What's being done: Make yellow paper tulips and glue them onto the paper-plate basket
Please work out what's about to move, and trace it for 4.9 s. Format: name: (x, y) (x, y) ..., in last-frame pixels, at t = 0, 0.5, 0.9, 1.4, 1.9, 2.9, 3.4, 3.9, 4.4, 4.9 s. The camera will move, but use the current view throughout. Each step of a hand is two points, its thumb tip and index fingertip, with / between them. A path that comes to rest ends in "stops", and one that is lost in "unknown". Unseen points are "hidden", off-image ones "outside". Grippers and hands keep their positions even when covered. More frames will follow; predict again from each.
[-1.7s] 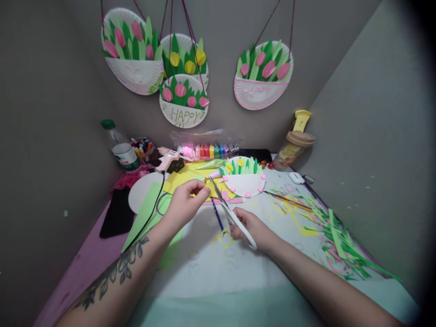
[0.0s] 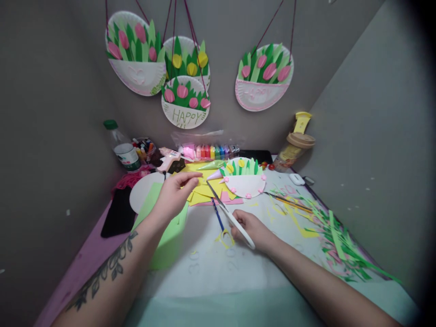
white-handled scissors: (228, 213) (239, 195) (274, 204) (288, 223) (292, 226) stops
small yellow paper tulip cutout: (202, 181) (197, 184) (213, 200) (224, 213) (227, 216) (232, 224) (234, 224) (232, 233) (235, 225) (235, 210)
left hand: (199, 180)/(201, 177) (195, 185)/(195, 182) (212, 197)/(212, 196) (220, 209)/(223, 209) (223, 211)/(226, 210) (231, 225)/(231, 227) (219, 212)/(222, 202) (149, 213)/(128, 195) (232, 236)/(228, 217) (232, 208)/(232, 212)
right hand: (231, 234)/(235, 228) (238, 215)/(242, 209) (286, 217)/(282, 211) (312, 229)/(303, 227) (228, 219)/(231, 223) (237, 227)/(236, 231) (236, 225)/(237, 230) (235, 234)/(236, 237) (236, 229)/(236, 232) (242, 214)/(243, 217)

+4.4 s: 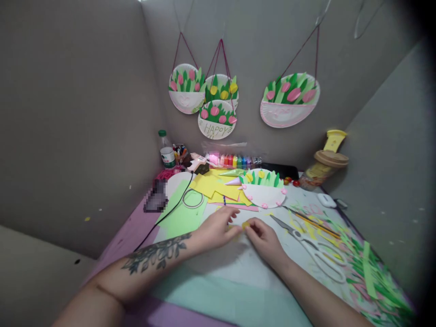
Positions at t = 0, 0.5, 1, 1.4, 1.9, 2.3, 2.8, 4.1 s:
small yellow paper tulip cutout: (246, 224) (248, 211) (252, 214) (251, 211) stops
left hand: (240, 228)/(240, 214) (246, 209)/(245, 213) (252, 213)/(249, 214) (251, 212)/(249, 211) (251, 213)/(250, 213) (251, 213)/(250, 214) (252, 213)/(248, 215) (249, 211)/(237, 204)
right hand: (246, 227)/(246, 231) (255, 217)/(255, 220) (256, 215)/(257, 213) (255, 214)/(253, 212) (256, 212)/(256, 212) (256, 212)/(258, 213) (255, 213)/(258, 215) (255, 212)/(259, 210)

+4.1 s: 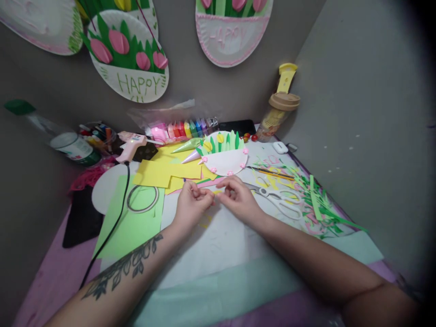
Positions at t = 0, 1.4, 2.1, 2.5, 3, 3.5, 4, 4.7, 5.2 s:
left hand: (213, 195)/(197, 192) (212, 200)/(203, 189) (213, 196)/(205, 189) (211, 193)/(201, 187) (216, 196)/(208, 186) (209, 195)/(212, 196) (211, 199)/(213, 200) (207, 196)/(215, 193) (207, 192)/(208, 198)
right hand: (220, 193)/(223, 188) (220, 194)/(220, 196) (219, 198)/(220, 201) (220, 195)/(221, 198) (218, 198)/(220, 202) (242, 193)/(236, 193) (237, 197)/(236, 199) (216, 200)/(222, 194) (225, 194)/(226, 192)

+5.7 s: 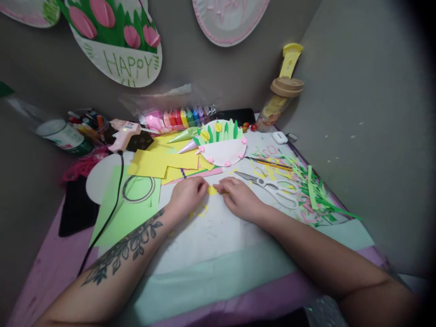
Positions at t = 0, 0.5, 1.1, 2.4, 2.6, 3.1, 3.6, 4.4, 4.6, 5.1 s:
small yellow paper piece: (226, 191) (226, 191) (225, 189) (219, 200) stops
left hand: (206, 184)/(205, 190) (205, 188)/(205, 193) (209, 198)/(213, 199) (200, 180)/(200, 186) (199, 179)/(199, 186) (203, 181)/(201, 188) (202, 181)/(201, 188) (199, 181)/(202, 182) (201, 183)/(203, 184) (201, 186)/(203, 183)
right hand: (227, 195)/(218, 193) (233, 187)/(226, 184) (231, 188)/(227, 187) (219, 190)/(217, 194) (213, 184)/(209, 182) (217, 185)/(209, 185) (220, 190)/(209, 193) (219, 192)/(210, 194) (219, 192)/(211, 195) (222, 190)/(210, 188)

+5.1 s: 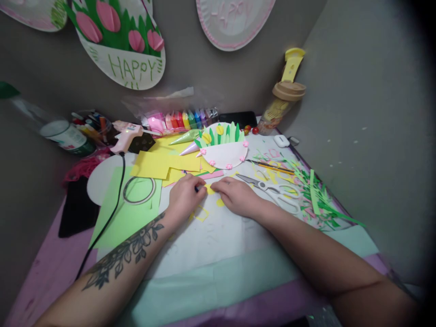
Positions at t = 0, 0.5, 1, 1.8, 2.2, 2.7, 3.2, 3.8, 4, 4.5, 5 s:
small yellow paper tulip cutout: (209, 189) (210, 190) (210, 189) (210, 190) (210, 190) (210, 189) (197, 184) (205, 189) (204, 189) (207, 181) (206, 183)
left hand: (202, 188)/(204, 185) (202, 188)/(204, 185) (202, 188)/(205, 185) (202, 188)/(206, 185) (202, 189)/(204, 188) (203, 190)/(205, 187) (191, 182)/(196, 181) (197, 190)/(203, 188) (196, 191)/(204, 188) (195, 191)/(203, 189) (196, 191)/(204, 186)
right hand: (223, 193)/(211, 191) (225, 192)/(213, 189) (225, 193)/(212, 191) (225, 192)/(213, 191) (222, 191)/(212, 190) (216, 187)/(215, 187) (214, 185)/(208, 186) (221, 185)/(210, 185) (223, 184)/(213, 185) (225, 182)/(213, 177) (222, 184)/(212, 182)

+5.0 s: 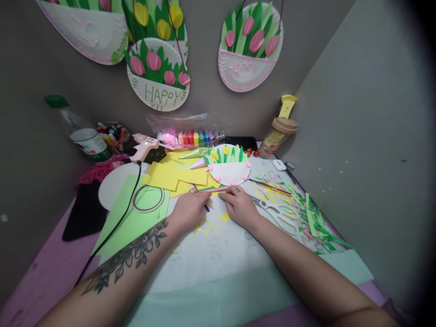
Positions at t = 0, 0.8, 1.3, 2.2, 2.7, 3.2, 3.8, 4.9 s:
small yellow paper tulip cutout: (213, 196) (213, 199) (214, 202) (215, 198) (216, 197) (215, 201) (216, 204) (217, 205)
left hand: (203, 203)/(210, 199) (204, 201)/(208, 202) (207, 200)/(208, 204) (213, 200)/(214, 197) (213, 200)/(214, 199) (214, 200)/(214, 204) (215, 199)/(212, 205) (208, 189)/(204, 194)
right hand: (227, 199)/(218, 197) (221, 197)/(217, 197) (222, 200)/(220, 203) (219, 201)/(218, 198) (219, 201)/(218, 199) (218, 201)/(218, 204) (217, 202)/(220, 205) (224, 199)/(225, 200)

